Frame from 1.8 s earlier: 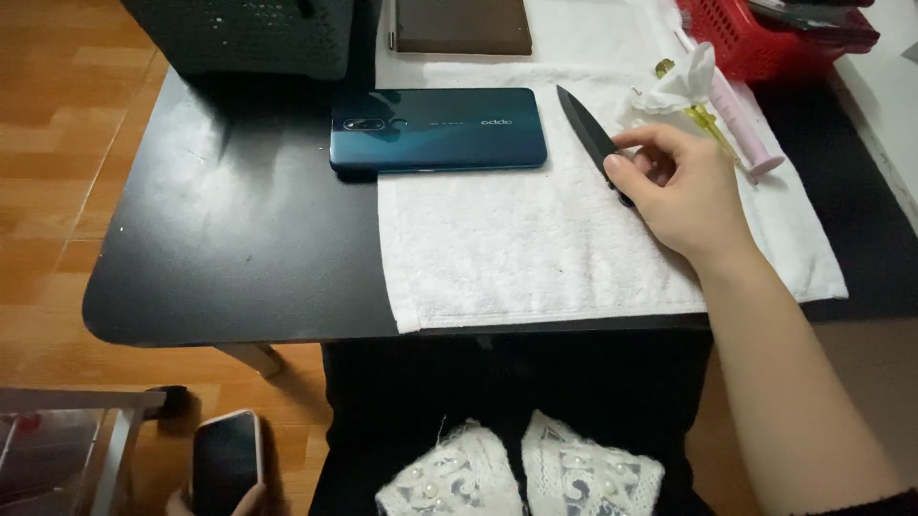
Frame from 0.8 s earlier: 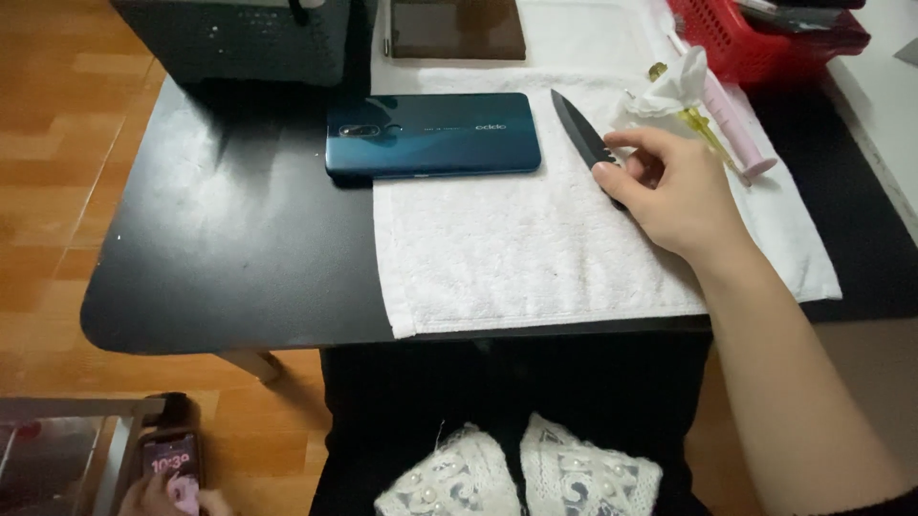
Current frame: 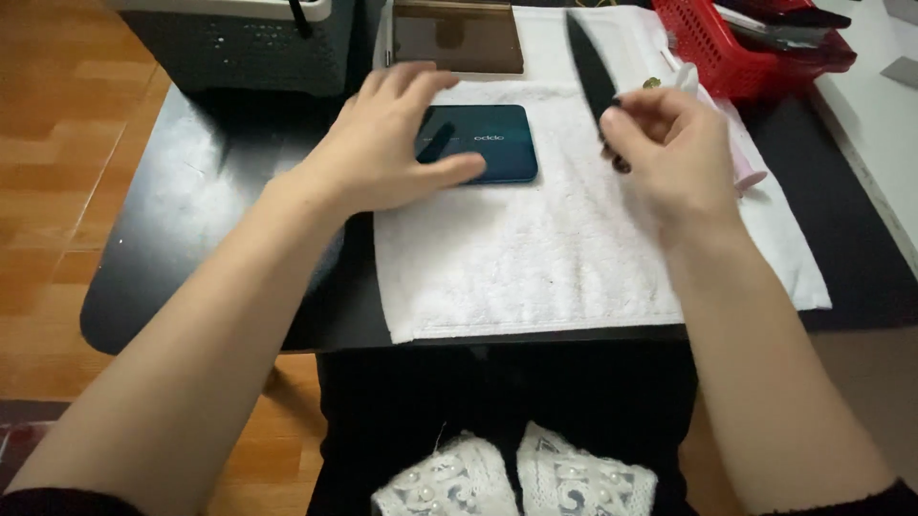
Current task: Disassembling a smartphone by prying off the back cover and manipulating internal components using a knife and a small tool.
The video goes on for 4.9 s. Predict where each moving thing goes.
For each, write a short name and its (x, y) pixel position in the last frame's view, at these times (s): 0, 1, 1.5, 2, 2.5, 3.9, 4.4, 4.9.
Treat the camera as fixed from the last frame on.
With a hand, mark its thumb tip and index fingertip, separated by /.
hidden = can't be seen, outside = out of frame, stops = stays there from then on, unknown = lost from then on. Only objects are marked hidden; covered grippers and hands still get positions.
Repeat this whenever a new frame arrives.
teal Oppo smartphone: (435, 145) (434, 134) (432, 136) (433, 137) (434, 139) (430, 167) (443, 171) (444, 170)
black knife: (598, 89) (623, 94) (605, 105) (603, 108) (629, 131) (622, 123) (599, 121) (593, 136)
left hand: (472, 161)/(455, 77) (481, 174)/(455, 102) (481, 175)/(455, 104) (482, 175)/(454, 102) (482, 176)/(455, 103) (497, 172)/(434, 62) (469, 106)/(425, 83) (471, 106)/(424, 78)
right hand: (604, 118)/(612, 102) (633, 76)/(623, 95) (626, 108)/(602, 80) (632, 94)/(598, 88) (691, 72)/(617, 116) (647, 86)/(603, 114) (621, 91)/(587, 103) (603, 105)/(576, 134)

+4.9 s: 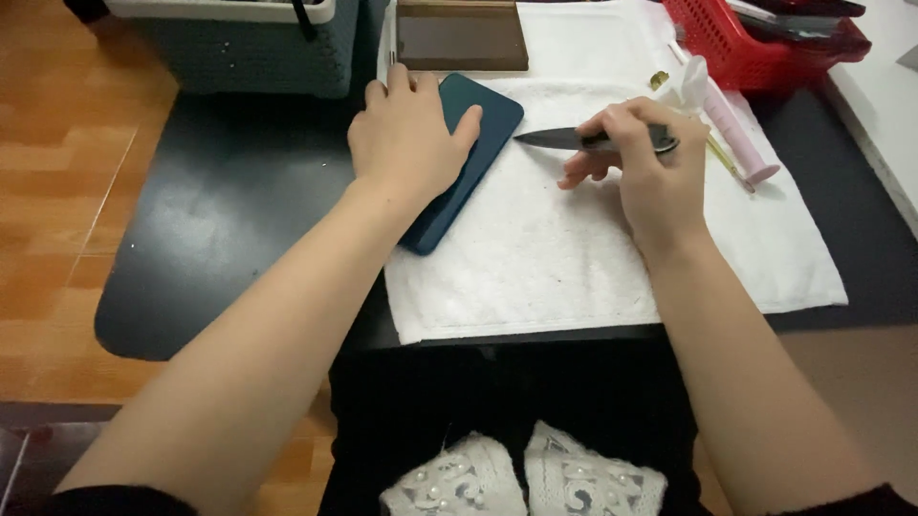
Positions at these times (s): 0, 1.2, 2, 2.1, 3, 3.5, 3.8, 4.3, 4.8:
black knife: (595, 139) (584, 143) (549, 213) (544, 228) (610, 151) (603, 177) stops
left hand: (475, 108)/(428, 81) (473, 107)/(426, 83) (474, 104)/(429, 79) (474, 103)/(433, 78) (482, 113)/(429, 103) (468, 243)/(430, 103) (448, 242)/(420, 99) (419, 241)/(427, 80) (413, 241)/(437, 79)
right hand: (607, 105)/(580, 134) (576, 134)/(565, 145) (539, 221)/(530, 215) (533, 238)/(525, 228) (595, 161)/(597, 166) (510, 142)/(509, 106) (464, 130)/(473, 83) (481, 118)/(501, 133) (484, 108)/(501, 120)

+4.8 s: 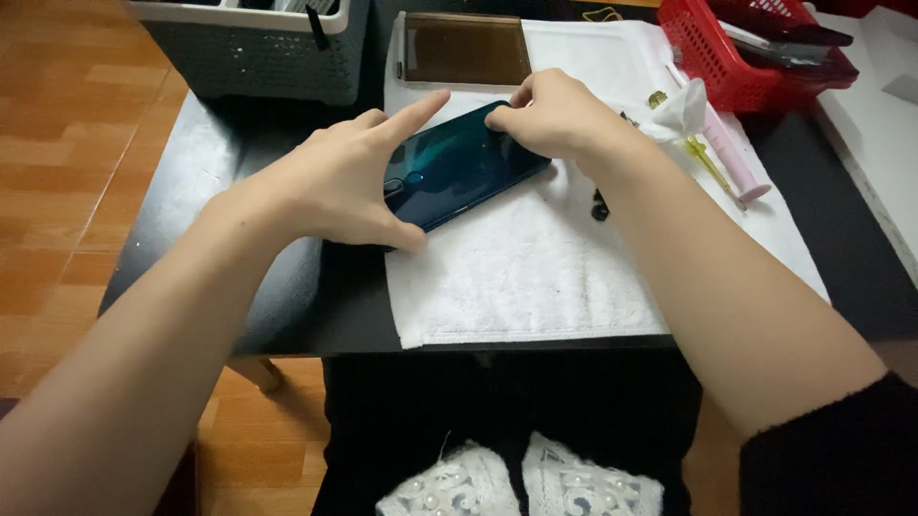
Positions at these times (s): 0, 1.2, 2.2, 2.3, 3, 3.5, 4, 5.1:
teal Oppo smartphone: (459, 168) (479, 124) (417, 153) (420, 153) (445, 168) (434, 162) stops
black knife: (605, 193) (605, 193) (608, 165) (605, 164) (589, 170) (593, 179) (591, 179) (607, 118)
left hand: (420, 245)/(448, 87) (369, 73)/(391, 123) (440, 165)/(413, 171) (453, 168)/(420, 175) (513, 205)/(504, 99) (523, 216)/(507, 125) (524, 214)/(507, 125) (524, 196)/(498, 113)
right hand: (491, 117)/(507, 129) (553, 51)/(548, 71) (598, 166)/(630, 181) (598, 174)/(626, 179) (597, 162)/(561, 136) (597, 175)/(566, 137) (594, 177)/(563, 143) (627, 114)/(599, 100)

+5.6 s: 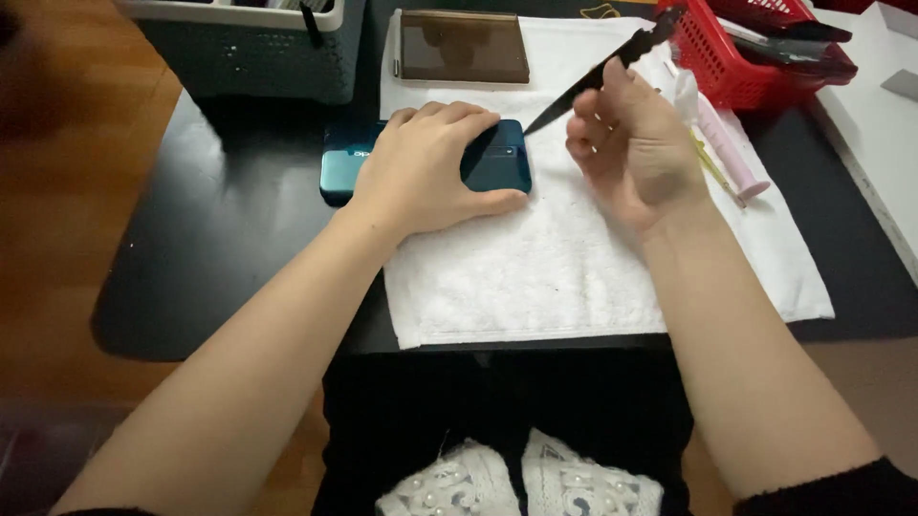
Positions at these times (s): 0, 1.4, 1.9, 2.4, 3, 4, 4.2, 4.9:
black knife: (601, 73) (571, 112) (568, 118) (569, 116) (581, 120) (582, 117) (557, 133) (536, 144)
left hand: (522, 199)/(496, 116) (513, 199)/(493, 85) (511, 201)/(498, 99) stops
right hand: (609, 63)/(613, 88) (582, 79)/(579, 105) (580, 81)/(573, 106) (574, 80)/(565, 112) (587, 84)/(585, 115) (616, 83)/(572, 106) (573, 106)/(560, 114) (546, 122)/(533, 132)

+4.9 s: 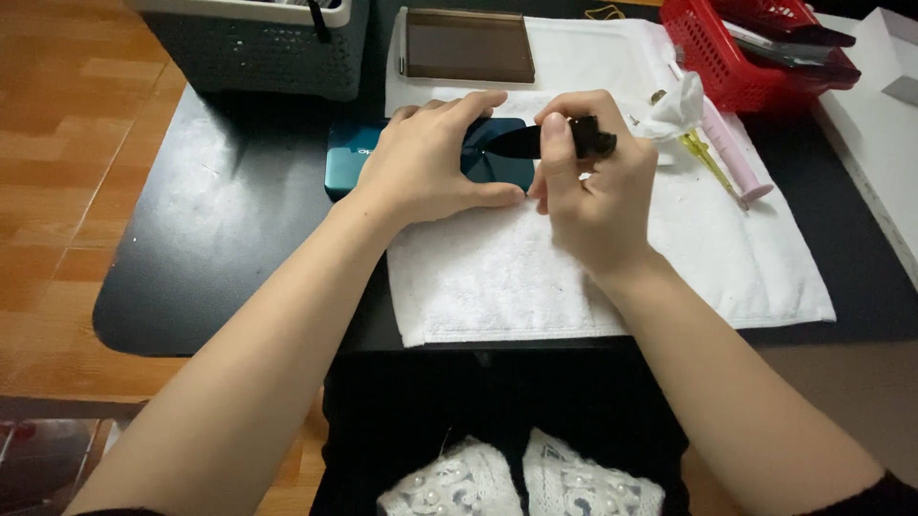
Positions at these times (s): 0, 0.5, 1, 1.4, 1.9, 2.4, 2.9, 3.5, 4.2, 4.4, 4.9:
black knife: (545, 140) (576, 128) (603, 131) (636, 138) (630, 155) (630, 157) (637, 165) (588, 99) (399, 52) (410, 56) outside
left hand: (517, 197)/(503, 100) (518, 196)/(502, 100) (518, 196)/(502, 100) (518, 196)/(503, 99) (516, 196)/(501, 98) (517, 195)/(502, 99) (517, 196)/(503, 98) (514, 131)/(504, 120) (396, 41)/(415, 85) (395, 39)/(414, 88) outside/(134, 31)
right hand: (555, 118)/(542, 129) (597, 101)/(572, 114) (638, 99)/(603, 118) (679, 107)/(642, 122) (684, 125)/(642, 135) (687, 125)/(643, 137) (692, 131)/(652, 148) (610, 102)/(588, 81) (476, 157)/(472, 65) (480, 170)/(471, 106) (469, 204)/(457, 131)

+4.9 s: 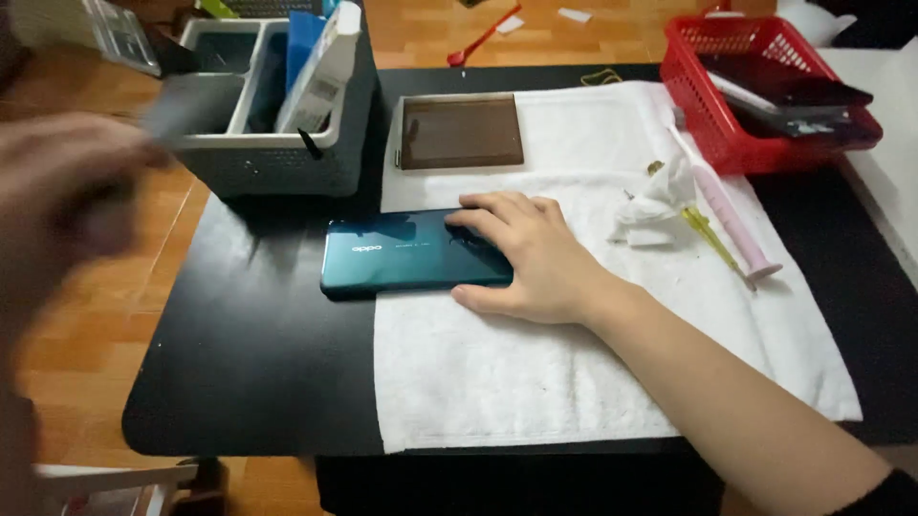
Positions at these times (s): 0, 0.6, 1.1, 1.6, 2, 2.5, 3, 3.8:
teal Oppo smartphone: (425, 251) (425, 251) (425, 251) (428, 253) (432, 239) (432, 234) (440, 237) (439, 235)
black knife: (165, 126) (140, 65) hidden hidden hidden hidden hidden hidden
left hand: (142, 133)/(158, 170) (112, 2)/(97, 34) (173, 2)/outside (259, 76)/(254, 85) (330, 212)/(346, 185) (323, 210)/(343, 183) (328, 191)/(345, 187) (328, 191)/(344, 191)
right hand: (457, 295)/(445, 222) (460, 289)/(448, 220) (458, 291)/(445, 227) (370, 230)/(378, 207) (359, 204)/(355, 189) (345, 203)/(347, 191) (350, 206)/(349, 199) (349, 206)/(353, 203)

